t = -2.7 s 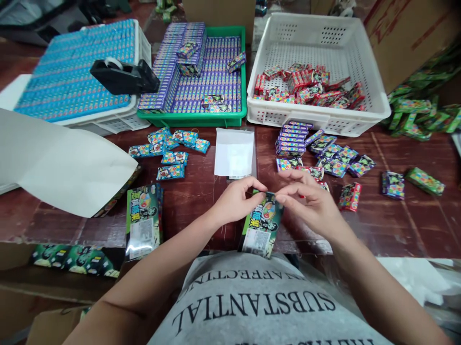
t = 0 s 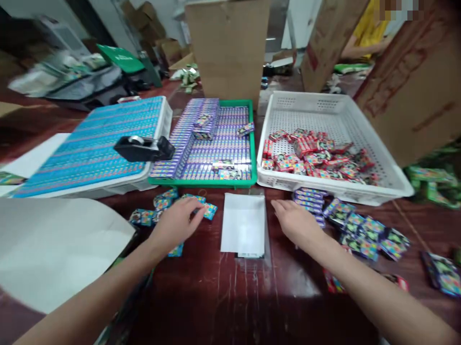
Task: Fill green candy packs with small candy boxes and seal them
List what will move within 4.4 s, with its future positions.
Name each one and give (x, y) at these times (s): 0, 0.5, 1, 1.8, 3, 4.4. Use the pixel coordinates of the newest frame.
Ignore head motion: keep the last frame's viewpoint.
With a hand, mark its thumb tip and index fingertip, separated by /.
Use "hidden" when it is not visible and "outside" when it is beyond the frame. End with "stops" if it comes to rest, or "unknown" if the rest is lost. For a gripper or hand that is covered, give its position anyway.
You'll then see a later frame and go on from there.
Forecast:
small white backing sheet: (243, 223) (243, 223) (210, 234) (203, 237) stops
green candy pack: hidden hidden (252, 234) (268, 295) (261, 288) (260, 284)
left hand: (205, 210)/(205, 210) (225, 281)/(223, 258) (191, 244)/(192, 227) (278, 297)/(283, 278) (185, 250)/(183, 229) (279, 305)/(310, 275)
right hand: (276, 211)/(267, 204) (275, 213)/(268, 196) (256, 221)/(261, 202) (284, 278)/(286, 266) (262, 262)/(267, 257) outside/(358, 334)

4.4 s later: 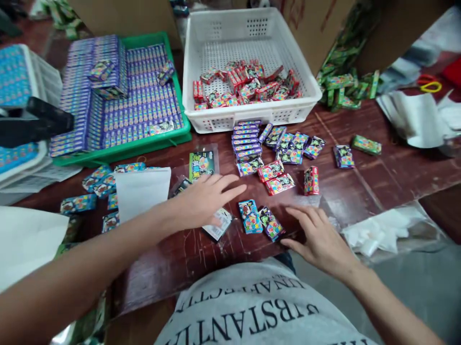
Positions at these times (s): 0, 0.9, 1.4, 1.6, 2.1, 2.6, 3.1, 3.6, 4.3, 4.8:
green candy pack: (205, 213) (220, 225) (217, 226) (222, 226) (230, 218) (232, 217) (236, 219) (236, 222) (242, 217) (242, 200)
blue candy box: (250, 217) (257, 201) (261, 225) (260, 213) (264, 211) (265, 211) hidden hidden hidden hidden
purple candy box: (270, 223) (272, 212) (278, 223) (274, 213) (278, 212) (276, 210) (272, 214) hidden hidden hidden
red candy box: (271, 171) (271, 171) (271, 171) (271, 171) (271, 171) (271, 171) (271, 171) (276, 178) (280, 212) (274, 204)
left hand: (225, 221)/(245, 191) (239, 243)/(244, 206) (235, 241)/(234, 203) (244, 241)/(244, 203) (249, 232)/(248, 197) (254, 234)/(255, 197) (258, 232)/(258, 198) (257, 234)/(268, 211) (262, 233)/(266, 200) (258, 206)/(275, 182)
right hand: (282, 239)/(280, 213) (261, 223)/(259, 185) (273, 234)/(258, 206) (269, 227)/(257, 201) (272, 225)/(263, 201) (276, 231)/(263, 196) (278, 227)/(264, 208) (290, 181)/(278, 178) (283, 229)/(277, 201) (279, 215)/(274, 188)

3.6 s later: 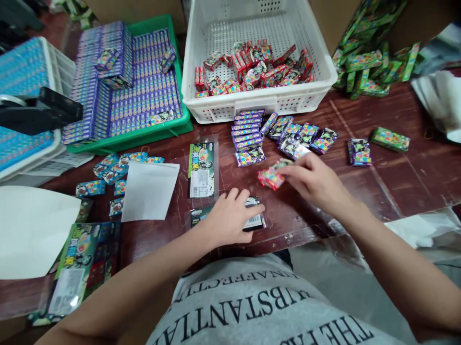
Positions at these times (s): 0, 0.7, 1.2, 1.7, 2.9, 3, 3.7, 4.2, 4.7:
green candy pack: (229, 217) (233, 214) (227, 201) (232, 193) (229, 210) (233, 212) (244, 220) (241, 218) (229, 221)
red candy box: (274, 173) (279, 208) (280, 197) (294, 173) hidden hidden hidden hidden hidden
green candy box: (390, 140) (390, 140) (390, 140) (390, 140) (315, 161) (278, 203) (264, 170) (245, 165) hidden
left hand: (251, 231)/(263, 208) (256, 230)/(262, 196) (253, 202)/(272, 178) (262, 191)/(267, 159) (253, 220)/(251, 179) (255, 226)/(251, 182) (249, 193)/(238, 174) (230, 188)/(224, 180) (209, 198)/(206, 189)
right hand: (288, 177)/(275, 174) (277, 228)/(273, 198) (274, 213)/(270, 184) (287, 196)/(291, 167) (314, 178)/(322, 139) (290, 219)/(277, 178) (266, 172)/(264, 156) (249, 165)/(249, 159) (228, 192)/(225, 177)

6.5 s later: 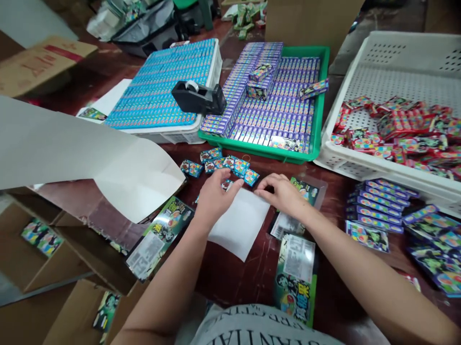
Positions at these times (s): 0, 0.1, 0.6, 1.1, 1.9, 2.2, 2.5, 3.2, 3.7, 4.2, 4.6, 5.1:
small white backing sheet: (238, 220) (241, 223) (244, 249) (254, 246) (278, 231) (278, 232) (282, 227) (270, 205) stops
green candy pack: (295, 278) (295, 278) (295, 278) (295, 278) (295, 278) (295, 278) (295, 278) (302, 284) (302, 290) (326, 265) (320, 315) (314, 310)
left hand: (240, 183)/(230, 172) (242, 189)/(233, 175) (244, 215)/(232, 190) (246, 215)/(245, 218) (281, 199)/(280, 196) (280, 190)/(277, 198) (277, 187)/(276, 190) (307, 246)/(310, 248) (318, 271)/(314, 258) (310, 285)/(301, 249) (335, 325)/(339, 273) (328, 281)/(321, 267)
right hand: (257, 193)/(259, 192) (258, 194)/(260, 191) (258, 213)/(258, 203) (273, 219)/(272, 219) (285, 201)/(283, 179) (286, 195)/(290, 168) (302, 183)/(310, 156) (328, 258)/(326, 215) (325, 265)/(348, 232) (426, 321)/outside (377, 316)/(418, 279) (364, 311)/(409, 283)

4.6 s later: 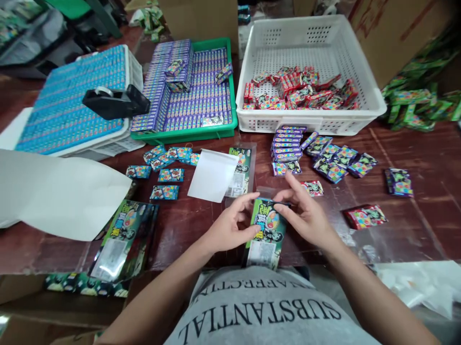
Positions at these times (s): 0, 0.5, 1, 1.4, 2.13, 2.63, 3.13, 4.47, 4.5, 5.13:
green candy pack: (265, 235) (262, 234) (263, 236) (265, 238) (253, 242) hidden hidden hidden hidden hidden
green candy pack: (240, 171) (240, 171) (240, 171) (240, 171) (240, 171) (247, 189) (264, 221) (207, 236) (205, 234) (183, 244)
blue candy box: (194, 159) (194, 159) (194, 159) (194, 159) (194, 159) (194, 159) (194, 159) (194, 159) (194, 159) (179, 159)
left hand: (261, 228)/(259, 196) (251, 203)/(248, 198) (256, 205)/(256, 206) (258, 216)/(258, 210) (237, 236)/(232, 206) (116, 212)/(105, 197) (275, 223)/(263, 203) (207, 225)/(212, 218) (203, 223)/(208, 216) (174, 236)/(185, 229)
right hand: (281, 209)/(290, 173) (276, 211)/(292, 180) (272, 204)/(286, 174) (290, 211)/(287, 200) (247, 219)/(236, 211) (244, 236)/(245, 198) (272, 266)/(266, 233) (219, 211)/(218, 197) (215, 213)/(215, 201) (175, 165)/(169, 149)

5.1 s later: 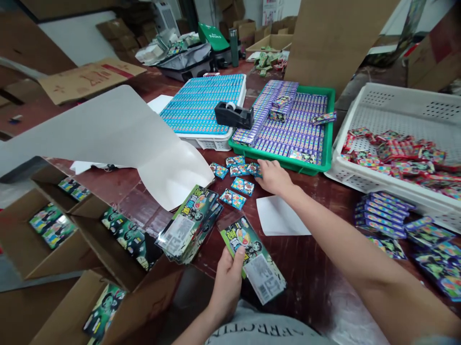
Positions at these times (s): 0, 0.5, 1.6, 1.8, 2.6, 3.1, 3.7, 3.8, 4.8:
green candy pack: (253, 260) (271, 266) (258, 247) (268, 263) (317, 274) (322, 266) (327, 272) (330, 275) (356, 287)
red candy box: (406, 280) (406, 280) (406, 280) (406, 280) (406, 280) (406, 280) (406, 280) (406, 280) (418, 328)
blue candy box: (259, 172) (310, 229) (360, 300) (359, 290) (354, 297) hidden hidden hidden hidden
purple candy box: (388, 248) (388, 248) (388, 248) (388, 248) (388, 248) (384, 239) (370, 302) hidden hidden
left hand: (243, 245)/(247, 241) (285, 225)/(296, 206) (268, 271)/(295, 261) (283, 295)/(304, 255) (315, 293)/(339, 262) (326, 286)/(343, 253) (329, 296)/(354, 264) (332, 297)/(355, 265) (355, 307)/(389, 278)
right hand: (258, 177)/(258, 161) (317, 237)/(308, 212) (370, 322)/(377, 284) (368, 314)/(385, 279) (375, 324)/(387, 273) (381, 242)/(418, 232) (385, 323)/(376, 292) (387, 326)/(388, 284) outside/(456, 336)

